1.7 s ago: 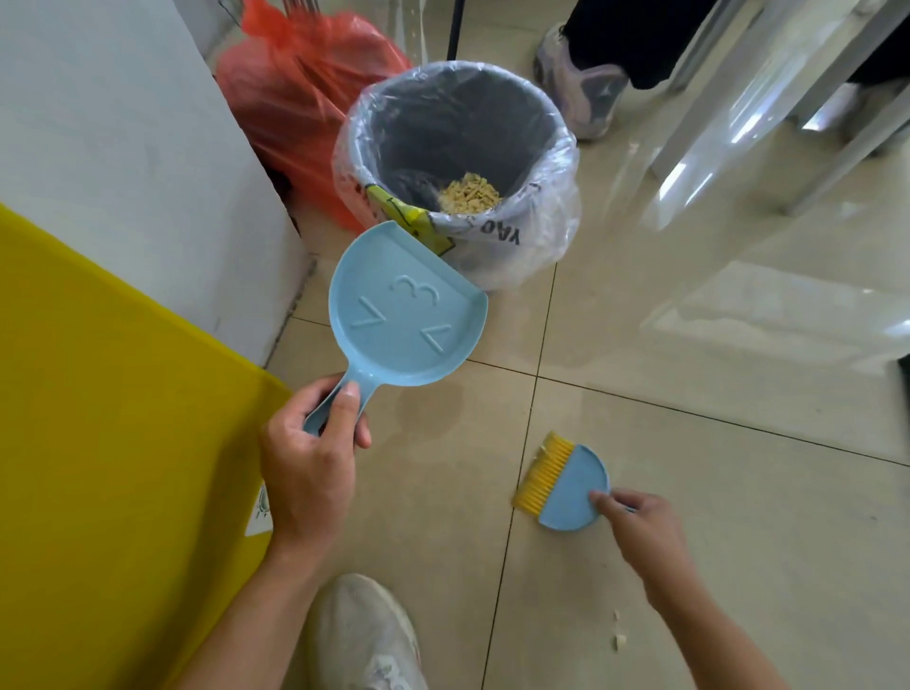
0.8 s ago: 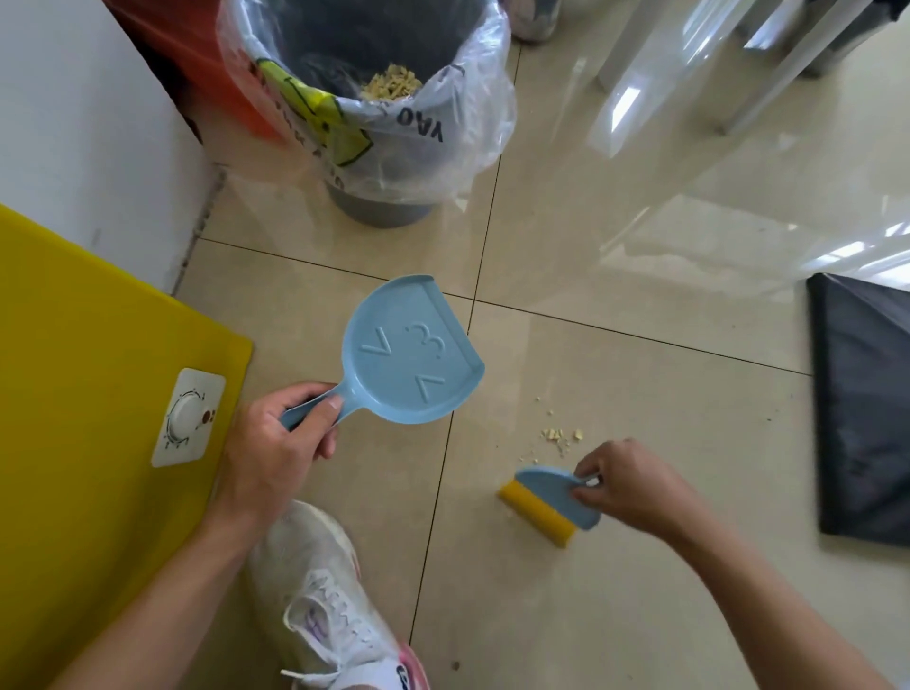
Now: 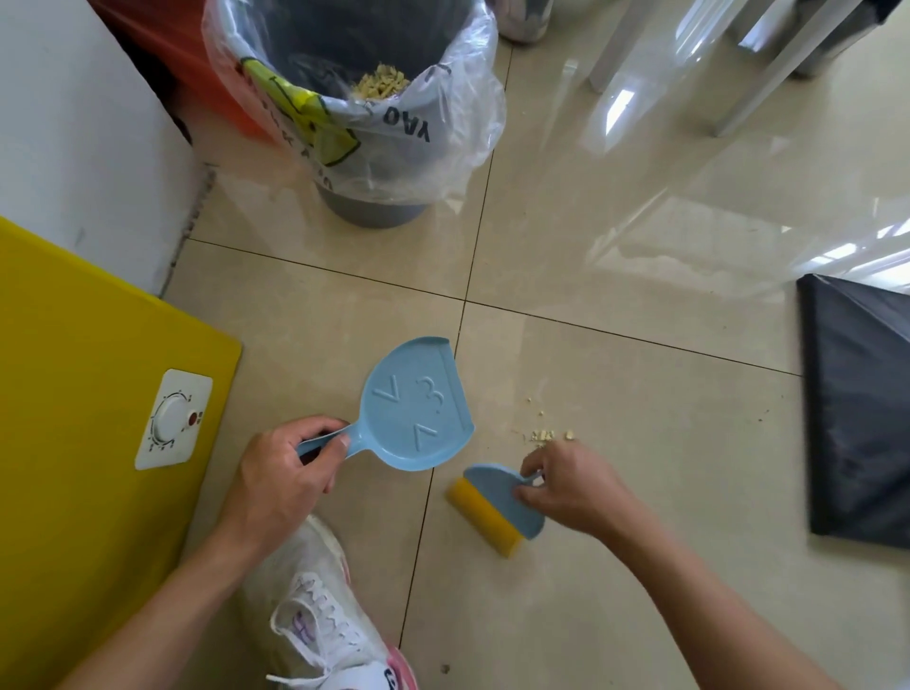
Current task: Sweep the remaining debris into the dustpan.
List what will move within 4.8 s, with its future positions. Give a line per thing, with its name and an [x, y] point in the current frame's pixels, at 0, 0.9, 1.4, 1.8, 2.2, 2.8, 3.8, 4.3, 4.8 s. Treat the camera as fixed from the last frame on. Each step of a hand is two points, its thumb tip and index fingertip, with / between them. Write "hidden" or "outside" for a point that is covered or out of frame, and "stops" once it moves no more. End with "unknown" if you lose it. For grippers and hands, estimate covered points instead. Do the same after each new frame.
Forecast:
light blue dustpan: [414, 405] [416, 412] [445, 434] [481, 459] [479, 462] [462, 463] [442, 464] [431, 466] [423, 467]
small blue hand broom with yellow bristles: [498, 505] [547, 419] [627, 416] [585, 439] [549, 455] [529, 460] [476, 464] [566, 439] [449, 498]
left hand: [345, 432]/[356, 448] [351, 440]/[363, 446] [383, 453]/[393, 464] [413, 456]/[423, 466] [410, 461]/[418, 473] [395, 462]/[400, 478] [377, 461]/[384, 475] [363, 463]/[372, 475] [358, 467]/[369, 478]
right hand: [522, 486]/[523, 477] [574, 466]/[547, 421] [642, 473]/[639, 444] [596, 465]/[588, 458] [573, 466]/[545, 453] [551, 472]/[524, 462] [495, 477]/[475, 470] [580, 459]/[564, 442] [463, 519]/[445, 504]

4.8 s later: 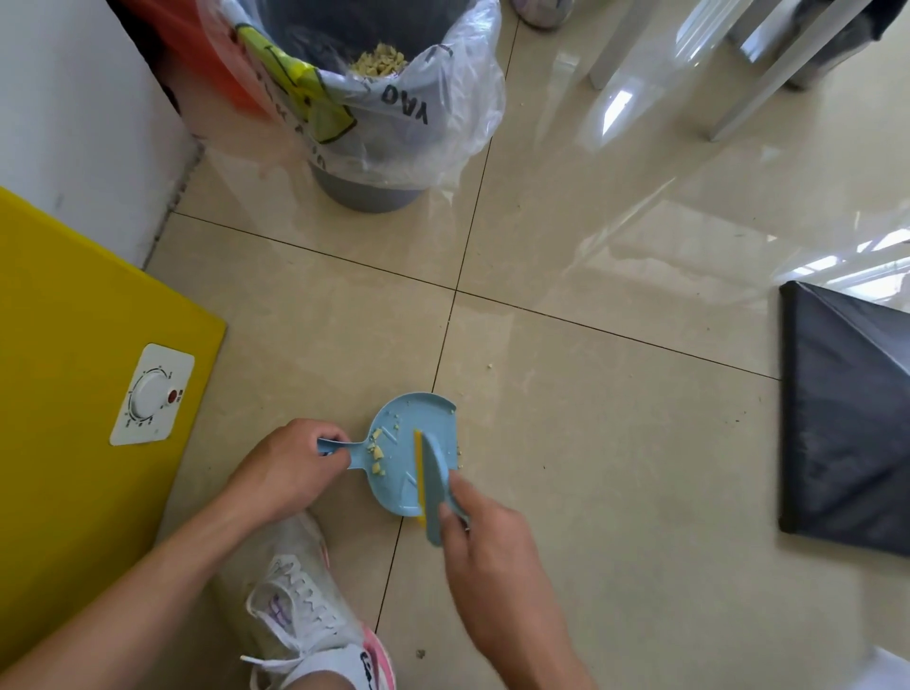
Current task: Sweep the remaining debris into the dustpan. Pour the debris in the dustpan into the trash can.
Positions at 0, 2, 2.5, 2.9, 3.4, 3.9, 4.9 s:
light blue dustpan: [407, 454] outside outside [370, 209] [331, 347] [388, 375] [452, 428]
small blue hand broom with yellow bristles: [432, 484] [517, 405] [535, 461] [374, 435] [458, 470] [538, 399] [581, 417]
left hand: [341, 451]/[352, 463] outside outside [245, 310]/[261, 273] [260, 415]/[279, 399] [310, 428]/[329, 426] [386, 432]/[386, 450]
right hand: [445, 505]/[427, 489] [440, 472]/[435, 444] [569, 490]/[558, 462] [398, 425]/[386, 412] [484, 459]/[469, 441] [562, 390]/[546, 376] [592, 425]/[588, 439]

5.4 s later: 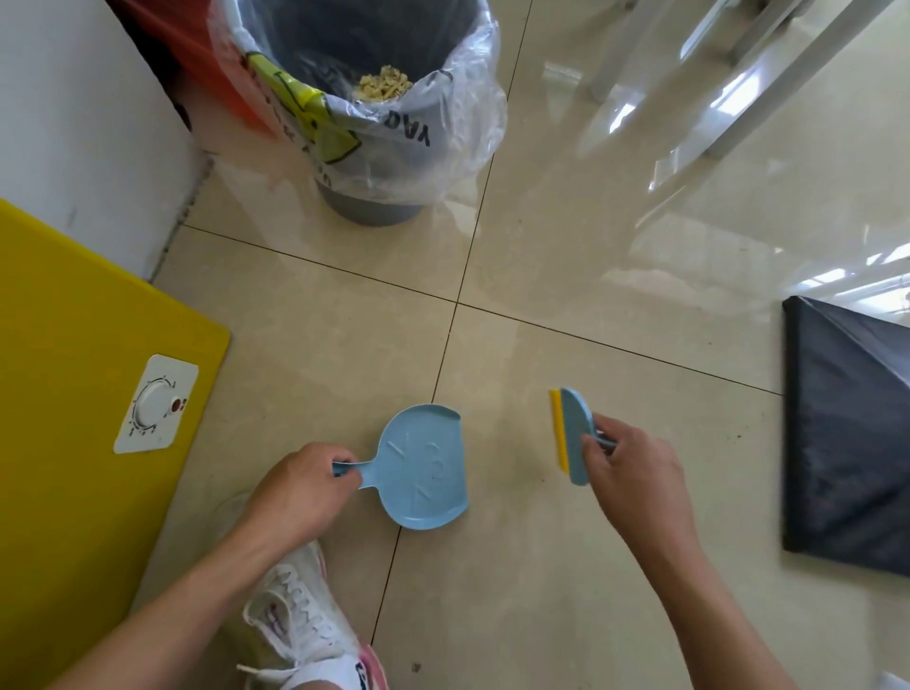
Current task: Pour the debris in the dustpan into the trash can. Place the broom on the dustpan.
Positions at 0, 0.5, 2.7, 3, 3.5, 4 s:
light blue dustpan: [419, 467] [402, 478] hidden outside [282, 281] [347, 276]
small blue hand broom with yellow bristles: [572, 434] [509, 451] hidden [523, 162] [358, 246] [343, 272]
left hand: [350, 468]/[349, 490] [333, 481]/[336, 499] unknown
right hand: [590, 442]/[578, 433] [526, 463]/[516, 442] unknown

